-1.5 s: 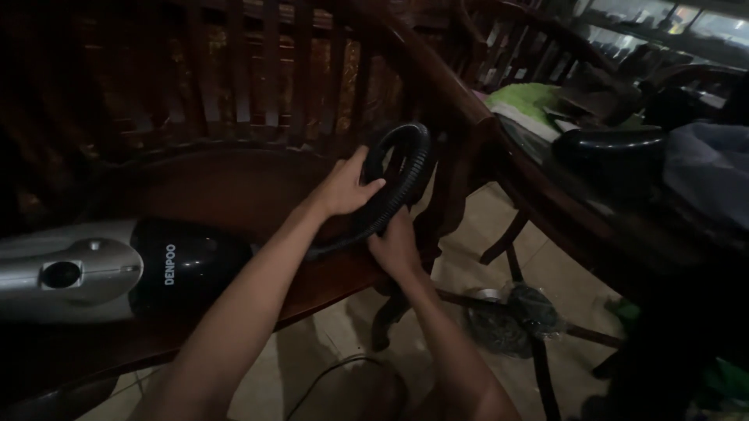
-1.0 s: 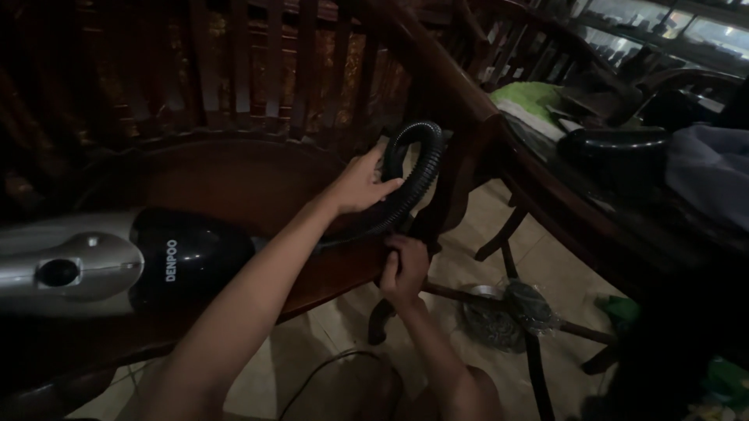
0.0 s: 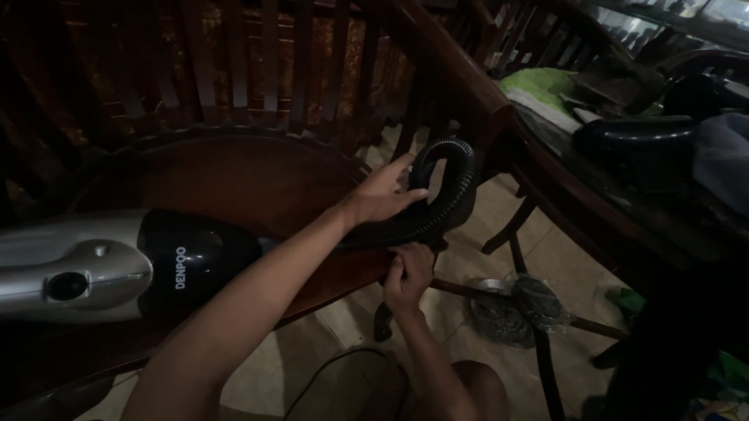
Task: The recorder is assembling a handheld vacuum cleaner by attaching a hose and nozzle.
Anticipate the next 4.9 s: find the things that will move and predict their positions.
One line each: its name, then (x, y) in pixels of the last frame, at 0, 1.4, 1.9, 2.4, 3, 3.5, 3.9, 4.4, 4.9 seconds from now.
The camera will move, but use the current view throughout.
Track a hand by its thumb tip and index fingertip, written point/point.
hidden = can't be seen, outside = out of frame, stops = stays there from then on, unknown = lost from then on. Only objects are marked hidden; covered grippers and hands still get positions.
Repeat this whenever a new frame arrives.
black ribbed vacuum hose: (462, 173) (446, 161) (425, 140) (428, 139) (431, 150) (435, 151) (423, 144) (435, 152) (444, 159)
left hand: (426, 193)/(424, 162) (400, 173)/(388, 137) (383, 170)/(362, 130) (380, 170)/(357, 125) (390, 172)/(382, 140) (364, 159)/(361, 136) (380, 160)/(357, 126) (395, 166)/(390, 152) (392, 167)/(383, 136)
right hand: (401, 254)/(392, 250) (350, 242)/(357, 243) (351, 240)/(365, 246) (353, 236)/(359, 235) (353, 241)/(364, 241) (355, 238)/(361, 240) (354, 238)/(360, 238) (356, 242)/(370, 259) (356, 242)/(360, 238)

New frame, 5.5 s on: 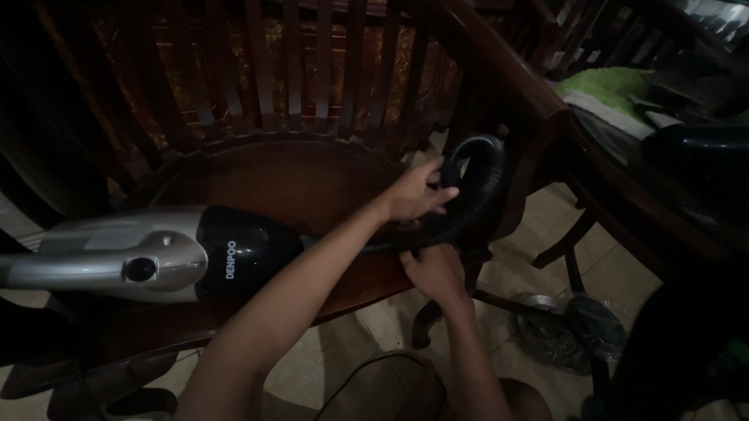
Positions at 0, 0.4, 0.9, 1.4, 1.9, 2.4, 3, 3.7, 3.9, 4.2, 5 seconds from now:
black ribbed vacuum hose: (491, 170) (506, 172) (481, 144) (460, 142) (462, 135) (421, 115) (402, 104) (419, 105) (419, 105) (409, 101) (412, 102)
left hand: (457, 191)/(451, 155) (459, 189)/(452, 151) (428, 165)/(411, 131) (407, 149)/(404, 130) (406, 138)/(404, 123) (373, 125)/(366, 108) (354, 111)/(347, 96) (357, 107)/(357, 91) stops
right hand: (404, 251)/(410, 254) (406, 250)/(412, 225) (400, 243)/(406, 240) (401, 242)/(401, 230) (401, 238)/(413, 219) (356, 182)/(363, 184) (345, 171)/(358, 165) (342, 177)/(354, 152) (340, 175)/(353, 153) (336, 168)/(352, 158) (335, 167)/(359, 148)

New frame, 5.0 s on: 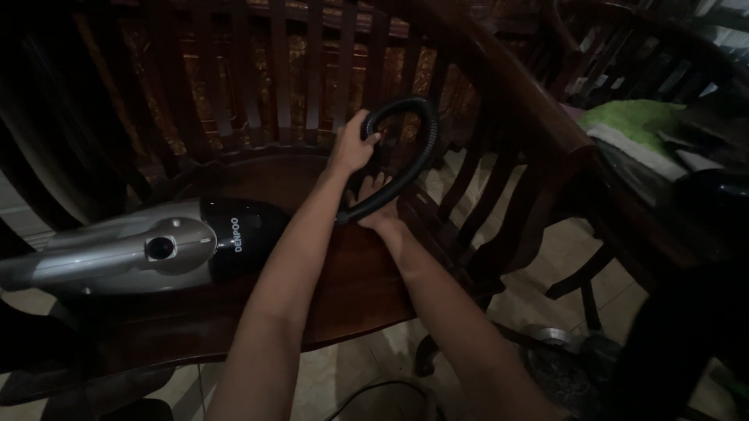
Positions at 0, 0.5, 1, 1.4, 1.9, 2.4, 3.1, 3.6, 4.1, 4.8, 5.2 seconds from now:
black ribbed vacuum hose: (429, 131) (435, 132) (431, 130) (426, 125) (427, 127) (432, 131) (440, 134) (439, 135) (441, 135) (418, 122) (408, 121)
left hand: (377, 136)/(376, 122) (374, 135)/(375, 120) (374, 131)/(371, 119) (380, 134)/(374, 116) (388, 138)/(385, 124) (393, 141)/(388, 123) (391, 144)/(391, 129) (396, 146)/(395, 133) (392, 145)/(390, 125) (353, 123)/(343, 108) (348, 120)/(347, 112)

